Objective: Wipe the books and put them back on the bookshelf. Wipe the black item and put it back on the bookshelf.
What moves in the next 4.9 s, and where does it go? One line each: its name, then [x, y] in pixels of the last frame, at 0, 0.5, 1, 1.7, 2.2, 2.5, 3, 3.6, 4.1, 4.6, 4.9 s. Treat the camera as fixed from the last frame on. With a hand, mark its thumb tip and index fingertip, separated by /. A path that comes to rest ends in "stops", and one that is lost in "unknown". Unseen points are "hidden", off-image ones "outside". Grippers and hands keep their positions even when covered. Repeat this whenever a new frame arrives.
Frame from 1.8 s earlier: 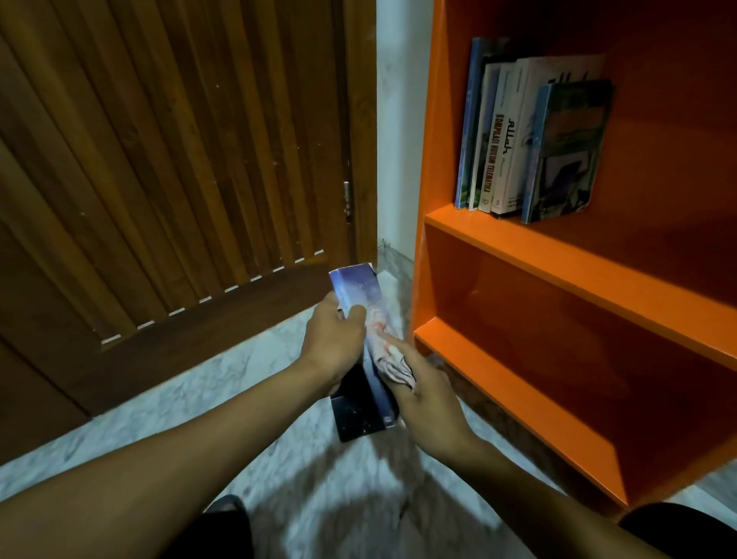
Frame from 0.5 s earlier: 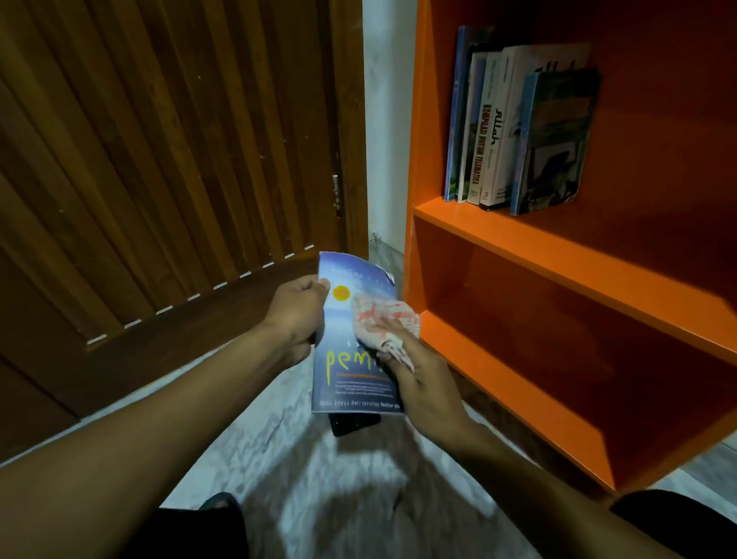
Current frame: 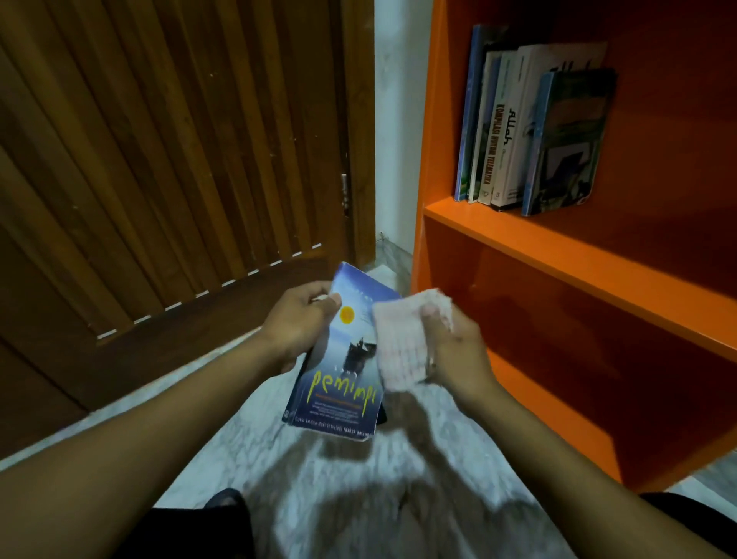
blue paperback book: [346, 355] [382, 346] [342, 296] [490, 206] [587, 149] [582, 143] stops
white rag with red stripes: [407, 338] [396, 320] [379, 396] [529, 284] [648, 208] [668, 220] [597, 244] [435, 323] [431, 322] [456, 314] [451, 281]
black L-shaped metal bookend: [381, 413] [381, 413] [381, 413] [381, 413] [381, 413] [381, 413] [381, 413] [381, 413] [384, 329] [473, 208] [472, 300]
left hand: [336, 296]/[350, 302] [361, 294]/[371, 283] [300, 255]/[310, 247] [434, 224]/[445, 217] [540, 175]/[550, 172] [541, 179]/[540, 177] [527, 159]/[521, 159] [331, 340]/[325, 320] [328, 366]/[335, 367] [358, 288]/[363, 296] [367, 287]/[377, 298]
right hand: [423, 302]/[411, 317] [383, 347]/[377, 311] [374, 357]/[376, 356] [525, 226]/[521, 210] [686, 141]/[680, 152] [709, 153]/[703, 177] [617, 195]/[622, 191] [449, 308]/[435, 307] [455, 302]/[428, 311] [469, 295]/[456, 297] [450, 275]/[446, 262]

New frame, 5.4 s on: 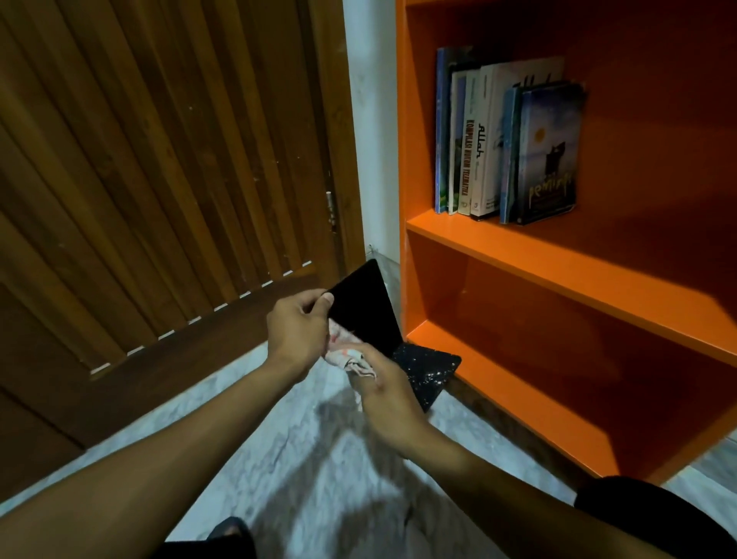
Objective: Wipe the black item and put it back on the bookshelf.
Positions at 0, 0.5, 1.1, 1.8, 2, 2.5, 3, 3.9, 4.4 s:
white rag with red stripes: [348, 352] [433, 297] [351, 373] [418, 342] [402, 356] [349, 430] [421, 407] [438, 363] [416, 360]
black L-shaped metal bookend: [385, 334] [380, 342] [390, 324] [372, 329] [375, 317] [367, 323] [370, 331] [390, 346] [380, 317]
left hand: [325, 294]/[334, 292] [322, 286]/[338, 280] [340, 283]/[346, 273] [327, 281]/[338, 275] [325, 280]/[336, 275] [320, 279]/[326, 272] [304, 280]/[316, 274] [363, 269]/[316, 255] [353, 268]/[358, 246]
right hand: [355, 371]/[332, 349] [437, 291]/[428, 275] [350, 357]/[349, 344] [409, 358]/[404, 323] [373, 385]/[371, 350] [355, 459]/[331, 443] [435, 381]/[417, 390] [435, 353]/[453, 353] [425, 352]/[424, 341]

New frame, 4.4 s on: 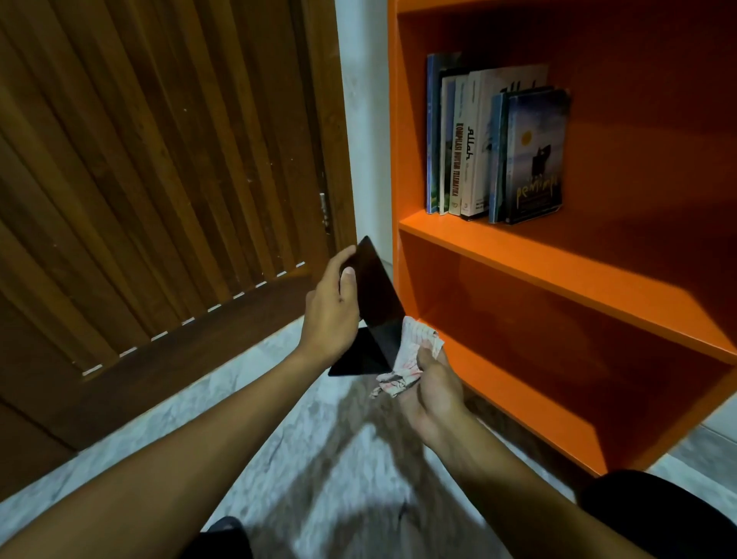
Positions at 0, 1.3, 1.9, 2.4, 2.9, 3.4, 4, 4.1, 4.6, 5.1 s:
white rag with red stripes: [410, 356] [373, 370] [390, 332] [398, 391] [422, 375] [439, 355] [448, 316] [428, 326] [384, 379] [410, 336]
black L-shaped metal bookend: [374, 315] [356, 308] [359, 344] [336, 323] [370, 313] [385, 319] [406, 355] [392, 360] [370, 329] [368, 355]
left hand: [349, 265]/[353, 245] [303, 267]/[319, 260] [319, 282]/[337, 279] [280, 276]/[296, 270] [349, 304]/[333, 256] [374, 318]/[382, 302] [388, 320]/[399, 312] [380, 320]/[392, 314] [329, 298]/[340, 292] [338, 312]/[351, 308]
right hand: [418, 348]/[417, 338] [388, 393]/[360, 374] [403, 357]/[380, 328] [402, 348]/[401, 340] [423, 336]/[413, 348] [442, 315]/[432, 325] [425, 327]/[430, 292] [412, 351]/[406, 304] [406, 387]/[379, 381] [418, 374]/[388, 335]

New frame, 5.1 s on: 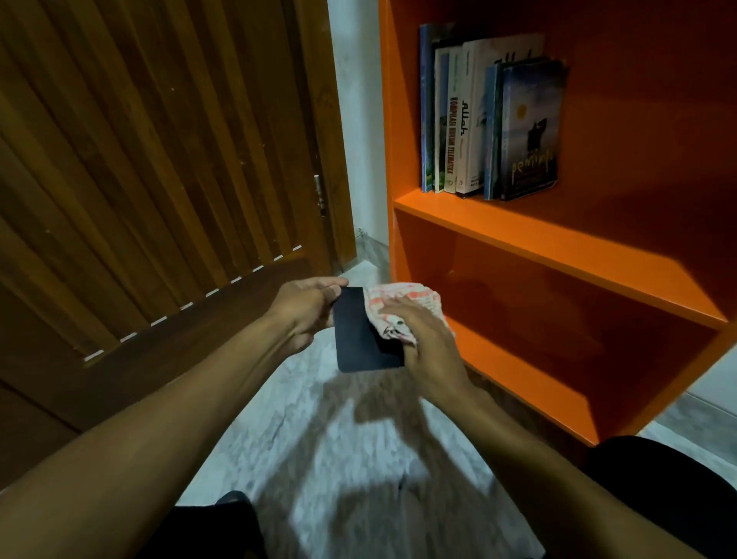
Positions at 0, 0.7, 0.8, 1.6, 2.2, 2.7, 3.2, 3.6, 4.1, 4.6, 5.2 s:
white rag with red stripes: [404, 309] [393, 424] [399, 432] [415, 463] stops
black L-shaped metal bookend: [365, 332] [343, 336] [351, 342] [366, 345] [496, 189] [602, 185] [579, 202] [573, 200] [505, 182] [507, 164] [508, 155]
left hand: [334, 291]/[347, 286] [307, 293]/[318, 292] [315, 298]/[326, 297] [356, 301]/[369, 303] [471, 208]/[493, 212] [464, 153]/[422, 106] [519, 119]/[428, 119] [534, 132]/[462, 113] [487, 136]/[427, 96] [491, 134]/[422, 101] [484, 134]/[453, 100]
right hand: [414, 349]/[384, 312] [390, 428]/[397, 427] [405, 428]/[405, 423] [430, 331]/[432, 342] [507, 117]/[512, 117] [627, 142]/[617, 121] [591, 172]/[596, 180] [579, 175]/[622, 122] [500, 165]/[514, 160] [494, 180]/[491, 187] [490, 170]/[491, 170]

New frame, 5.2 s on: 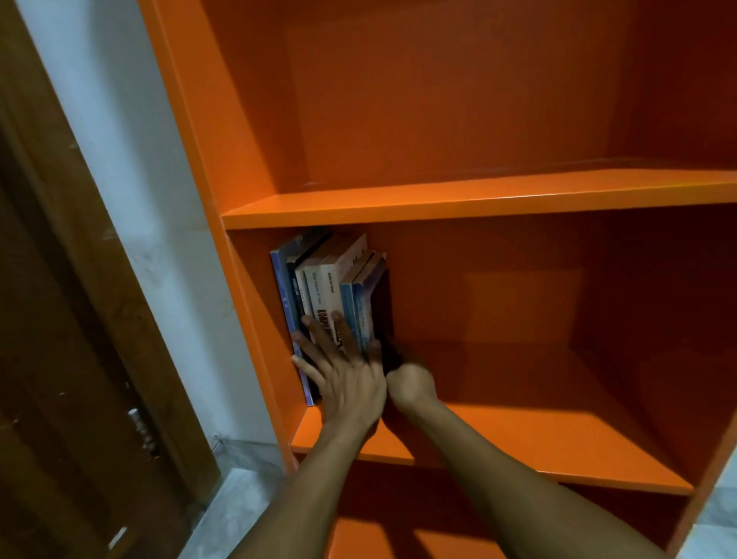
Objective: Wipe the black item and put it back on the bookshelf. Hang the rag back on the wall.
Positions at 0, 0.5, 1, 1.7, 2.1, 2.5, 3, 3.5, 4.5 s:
black L-shaped metal bookend: [383, 328] [383, 328] [385, 330] [383, 363] [383, 363] [383, 363] [383, 363] [383, 363] hidden
left hand: [374, 339]/[327, 310] [369, 385]/[355, 335] [387, 389]/[366, 339] outside outside outside outside outside unknown
right hand: [389, 366]/[384, 359] [415, 383]/[398, 376] [404, 384]/[383, 341] outside outside outside outside outside unknown

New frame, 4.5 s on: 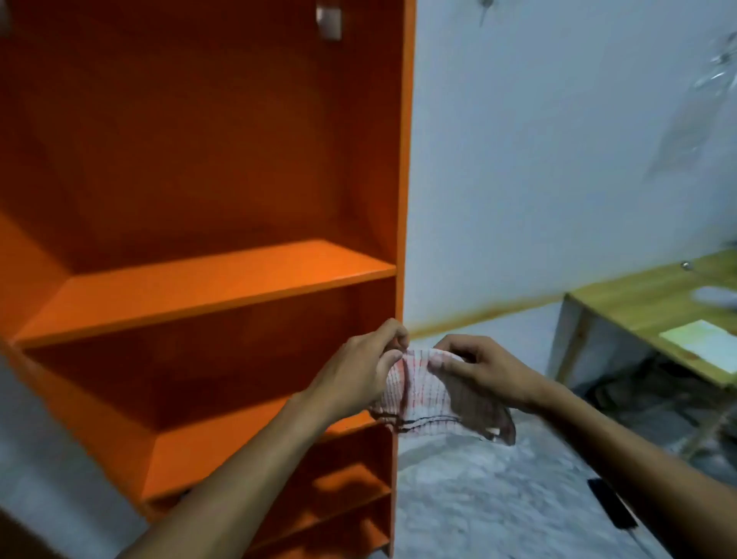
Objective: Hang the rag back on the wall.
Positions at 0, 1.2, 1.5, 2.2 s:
white rag with red stripes: [438, 398] [513, 45] [501, 25] [504, 39]
left hand: [399, 352]/[405, 345] [474, 17]/[491, 3] outside [476, 10]/outside
right hand: [432, 360]/[431, 368] [531, 29]/[508, 7] [524, 2]/outside [504, 5]/outside

